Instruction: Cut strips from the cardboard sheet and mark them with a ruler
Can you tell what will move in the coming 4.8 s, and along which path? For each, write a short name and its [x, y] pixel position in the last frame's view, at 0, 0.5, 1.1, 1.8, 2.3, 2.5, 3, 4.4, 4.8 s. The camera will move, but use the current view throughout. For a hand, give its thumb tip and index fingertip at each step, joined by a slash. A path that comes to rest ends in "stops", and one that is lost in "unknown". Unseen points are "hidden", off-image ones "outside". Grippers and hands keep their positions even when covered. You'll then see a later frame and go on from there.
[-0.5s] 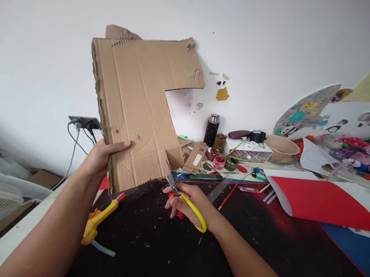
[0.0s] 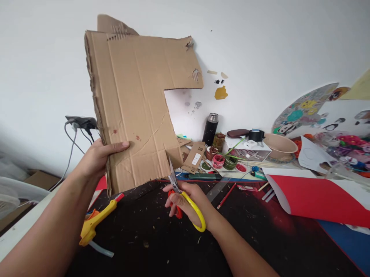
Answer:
large brown cardboard sheet: [139, 104] [139, 105] [152, 113] [153, 114] [146, 125] [143, 124] [140, 120] [144, 121] [144, 125]
scissors with yellow and red handles: [179, 192] [179, 192] [185, 187] [187, 187] [184, 190] [183, 189] [185, 188] [182, 192] [181, 192]
left hand: [132, 142]/[130, 134] [131, 141]/[128, 132] [146, 150]/[143, 142] [151, 162]/[147, 155] [146, 168]/[143, 159] [148, 171]/[144, 160] [147, 171]/[145, 162] [143, 171]/[142, 163] [144, 171]/[143, 164]
right hand: [168, 193]/[162, 191] [165, 194]/[164, 192] [173, 182]/[171, 189] [171, 183]/[179, 193] [170, 187]/[179, 197] [171, 186]/[180, 196] [173, 184]/[183, 195] [169, 188]/[176, 200] [165, 192]/[174, 198]

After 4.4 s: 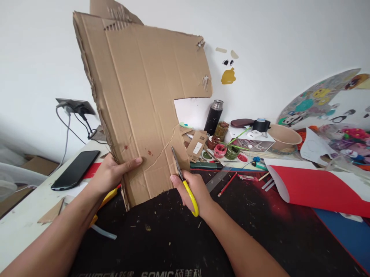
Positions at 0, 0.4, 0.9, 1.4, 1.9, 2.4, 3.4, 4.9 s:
large brown cardboard sheet: [143, 105] [143, 109] [144, 110] [147, 113] [148, 114] [149, 113] [147, 115] [151, 119]
left hand: [143, 159]/[142, 150] [144, 159]/[143, 152] [144, 162]/[144, 153] [147, 162]/[146, 157] [146, 162]/[146, 156] [146, 162]/[146, 154] stops
right hand: [170, 176]/[178, 188] [166, 181]/[175, 186] [166, 181]/[175, 185] [169, 177]/[178, 187] [170, 176]/[179, 188] [169, 177]/[179, 189] [161, 186]/[174, 189] [160, 187]/[177, 194]

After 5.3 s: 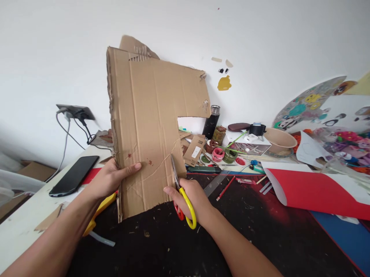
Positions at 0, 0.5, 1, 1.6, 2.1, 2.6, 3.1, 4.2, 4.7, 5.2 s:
large brown cardboard sheet: [152, 125] [153, 126] [152, 126] [149, 124] [145, 130] [145, 128] [144, 130] [145, 127] stops
left hand: [143, 164]/[144, 160] [146, 164]/[147, 160] [146, 164]/[147, 159] [141, 160]/[141, 157] [143, 161]/[139, 158] [142, 159]/[139, 159] [138, 157]/[136, 158] [141, 163]/[139, 162] [144, 163]/[142, 161] [145, 162]/[143, 162]
right hand: [163, 188]/[177, 198] [167, 185]/[179, 194] [168, 183]/[178, 194] [167, 185]/[176, 195] [160, 192]/[173, 197] [162, 187]/[173, 194] [160, 199]/[169, 196] [166, 184]/[176, 195] [169, 181]/[178, 193] [171, 181]/[178, 193]

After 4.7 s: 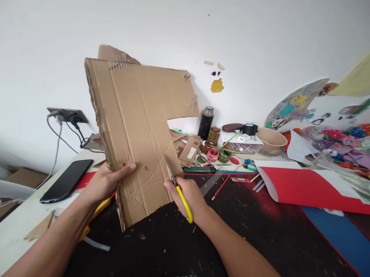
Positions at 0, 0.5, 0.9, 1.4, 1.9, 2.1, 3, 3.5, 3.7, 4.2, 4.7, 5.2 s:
large brown cardboard sheet: [140, 131] [141, 131] [141, 130] [141, 128] [138, 126] [145, 130] [146, 135] [146, 134] [146, 135] [145, 134] stops
right hand: [165, 183]/[174, 194] [166, 182]/[173, 194] [166, 182]/[171, 194] [166, 183]/[171, 194] [158, 190]/[173, 196] [161, 187]/[174, 198] [159, 190]/[174, 197] [161, 186]/[173, 197] [163, 185]/[174, 196] [164, 186]/[170, 196] [164, 187]/[168, 196] [155, 195]/[171, 198]

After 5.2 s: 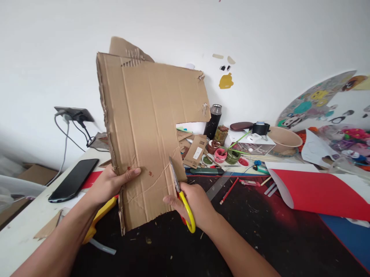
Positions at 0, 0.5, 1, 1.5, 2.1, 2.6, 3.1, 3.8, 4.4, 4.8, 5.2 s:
left hand: [144, 169]/[142, 169] [144, 169]/[141, 171] [144, 169]/[141, 169] [146, 171]/[143, 173] [146, 171]/[143, 173] [146, 173]/[140, 179] [145, 171]/[144, 173] [137, 167]/[135, 168] [143, 173]/[142, 176] [146, 175]/[143, 179] [147, 174]/[147, 174]
right hand: [160, 198]/[177, 201] [161, 197]/[181, 203] [166, 191]/[172, 197] [165, 197]/[175, 199] [164, 198]/[174, 199] [163, 196]/[175, 201] [164, 192]/[178, 200] [169, 206]/[167, 199] [161, 200]/[176, 204] [163, 196]/[180, 203] [166, 192]/[177, 200]

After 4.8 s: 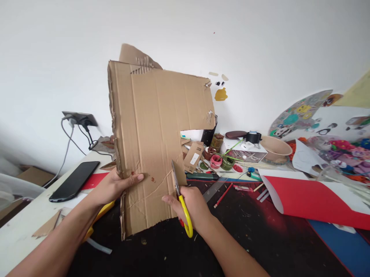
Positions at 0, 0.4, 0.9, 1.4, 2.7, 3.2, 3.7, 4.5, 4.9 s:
large brown cardboard sheet: [156, 140] [156, 141] [155, 140] [154, 133] [151, 139] [159, 158] [124, 133] [131, 137] [132, 137]
scissors with yellow and red handles: [180, 197] [180, 195] [181, 193] [180, 195] [191, 185] [192, 186] [195, 181] [182, 191] [181, 193]
left hand: [146, 175]/[143, 180] [148, 175]/[146, 176] [147, 174]/[147, 173] [147, 174]/[145, 173] [139, 170]/[136, 173] [142, 177]/[140, 175] [121, 161]/[121, 159] [125, 162]/[123, 160] [127, 163]/[125, 160]
right hand: [160, 197]/[176, 205] [164, 193]/[174, 202] [168, 189]/[174, 201] [168, 189]/[172, 200] [175, 183]/[180, 186] [179, 180]/[184, 183] [188, 175]/[180, 173] [178, 204]/[164, 188] [178, 210]/[162, 188]

